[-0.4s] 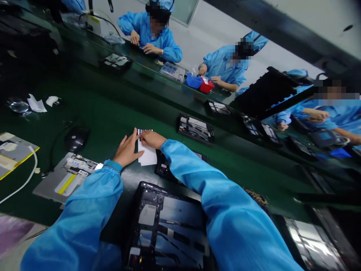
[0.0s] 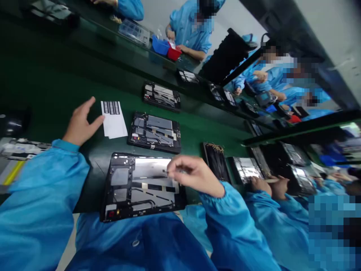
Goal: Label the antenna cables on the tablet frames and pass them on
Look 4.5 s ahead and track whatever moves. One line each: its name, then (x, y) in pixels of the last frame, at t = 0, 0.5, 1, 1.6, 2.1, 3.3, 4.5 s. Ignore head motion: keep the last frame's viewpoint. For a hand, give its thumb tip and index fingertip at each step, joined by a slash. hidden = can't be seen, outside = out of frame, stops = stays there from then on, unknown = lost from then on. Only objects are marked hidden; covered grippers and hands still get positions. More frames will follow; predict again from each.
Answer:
black tablet frame with silver panels: (162, 96) (162, 96) (162, 96) (162, 96) (162, 96) (127, 81) (148, 183)
small black label sticker: (165, 172) (176, 210) (174, 207) (177, 206) (176, 204) hidden hidden
left hand: (104, 116)/(95, 99) (161, 228)/(165, 219) (171, 220)/(171, 214) (172, 220)/(174, 210) (171, 221)/(173, 211) (109, 75)/(103, 70) (100, 185)/(100, 164)
right hand: (168, 173)/(169, 173) (185, 215)/(180, 214) (181, 212)/(177, 209) (182, 213)/(180, 208) (179, 216)/(177, 209) (162, 98)/(161, 96) (188, 176)/(186, 165)

